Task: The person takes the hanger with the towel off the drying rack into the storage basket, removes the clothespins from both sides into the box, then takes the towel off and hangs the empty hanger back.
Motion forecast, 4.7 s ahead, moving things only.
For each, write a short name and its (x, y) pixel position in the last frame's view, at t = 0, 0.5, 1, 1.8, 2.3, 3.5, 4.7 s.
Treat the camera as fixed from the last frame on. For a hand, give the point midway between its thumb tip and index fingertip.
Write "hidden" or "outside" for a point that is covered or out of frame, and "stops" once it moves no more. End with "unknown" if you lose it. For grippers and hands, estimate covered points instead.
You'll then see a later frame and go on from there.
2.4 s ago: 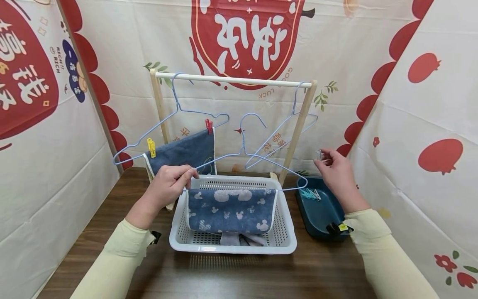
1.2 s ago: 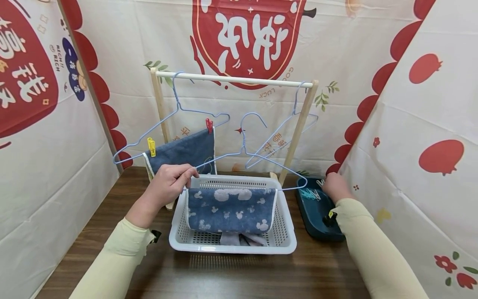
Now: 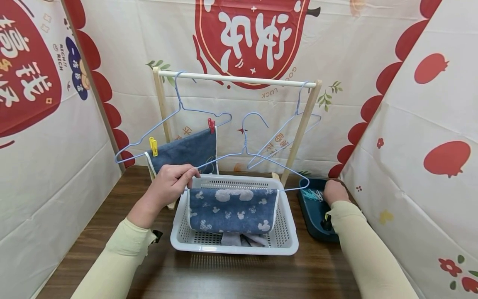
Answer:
blue Mickey-pattern towel: (233, 210) (233, 210) (233, 210) (231, 210) (228, 211) (227, 209) (234, 197)
right hand: (336, 193) (336, 194) (332, 162) (260, 182) (243, 194) (244, 189) (257, 171)

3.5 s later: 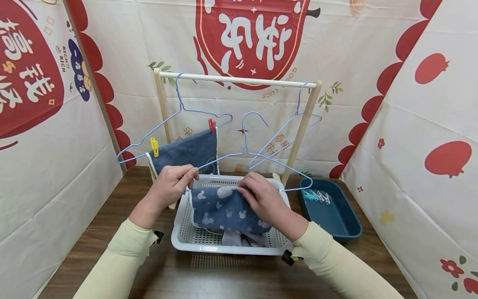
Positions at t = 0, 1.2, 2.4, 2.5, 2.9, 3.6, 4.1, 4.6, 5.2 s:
blue Mickey-pattern towel: (228, 209) (235, 197) (252, 189) (252, 188) (261, 183) (274, 177) (269, 197) (261, 212) (253, 219)
right hand: (245, 190) (258, 171) (281, 149) (283, 148) (294, 142) (312, 133) (296, 150) (271, 172) (256, 203)

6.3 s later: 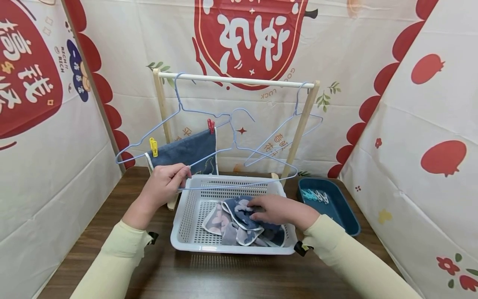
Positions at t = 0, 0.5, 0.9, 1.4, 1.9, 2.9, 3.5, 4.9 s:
light blue wire hanger: (235, 149) (224, 142) (213, 136) (198, 124) (193, 102) (237, 102) (242, 116) (247, 117)
left hand: (196, 175) (184, 173) (173, 169) (155, 162) (154, 145) (199, 134) (208, 145) (185, 137)
right hand: (257, 212) (286, 193) (289, 195) stops

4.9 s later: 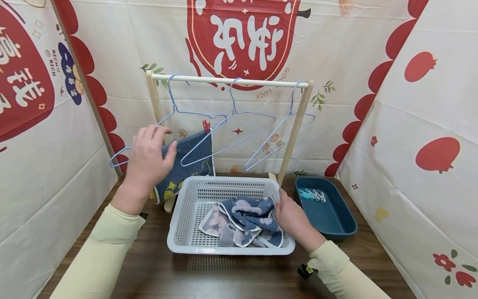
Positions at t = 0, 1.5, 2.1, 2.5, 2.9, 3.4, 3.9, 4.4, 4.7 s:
blue notched wire hanger: (176, 114) (176, 114) (170, 107) (158, 102) (146, 102) (145, 105) (171, 126) (185, 140) (196, 149)
blue towel with yellow print: (187, 163) (181, 163) (182, 160) (181, 154) (177, 157) (179, 166) (186, 190) (191, 201) (195, 208)
red clothespin: (207, 126) (209, 127) (208, 120) (206, 113) (203, 116) (207, 125) (226, 160) (234, 181) (241, 194)
yellow clothespin: hidden (152, 152) (149, 150) (140, 149) (129, 151) (125, 158) (134, 170) (143, 180) (150, 185)
left hand: (180, 139) (148, 149) (143, 147) (132, 143) (120, 145) (118, 148) (132, 158) (141, 168) (150, 173)

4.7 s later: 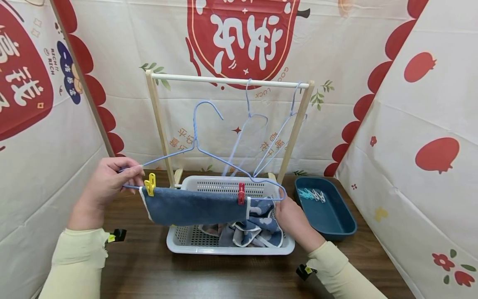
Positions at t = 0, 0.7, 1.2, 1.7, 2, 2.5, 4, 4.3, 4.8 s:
blue notched wire hanger: (196, 149) (223, 150) (233, 143) (235, 140) (234, 142) (239, 146) (241, 150) stops
blue towel with yellow print: (196, 207) (214, 210) (222, 206) (227, 202) (226, 204) (225, 206) (227, 210) stops
red clothespin: (241, 194) (267, 189) (275, 180) (277, 172) (276, 174) (278, 175) (276, 187) stops
yellow clothespin: (150, 184) (180, 183) (192, 176) (197, 174) (196, 175) (198, 177) (199, 180) stops
left hand: (150, 172) (178, 172) (190, 167) (194, 165) (193, 166) (195, 168) (198, 171) stops
right hand: (286, 195) (286, 194) (293, 189) (307, 180) (296, 178) (282, 173) (282, 180) (283, 178) (284, 175)

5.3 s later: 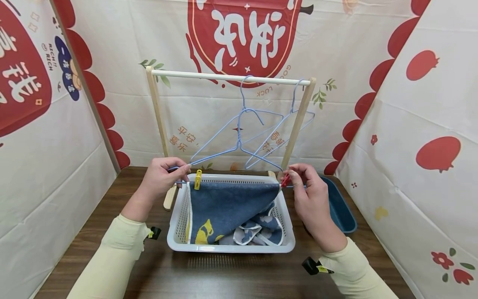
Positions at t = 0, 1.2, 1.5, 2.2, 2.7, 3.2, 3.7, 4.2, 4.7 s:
red clothespin: (285, 180) (318, 169) (315, 170) (310, 187) (305, 192) (305, 195) (306, 196) stops
right hand: (297, 170) (323, 163) (317, 169) (317, 192) (315, 198) (315, 197) (315, 197) (315, 197) (313, 190)

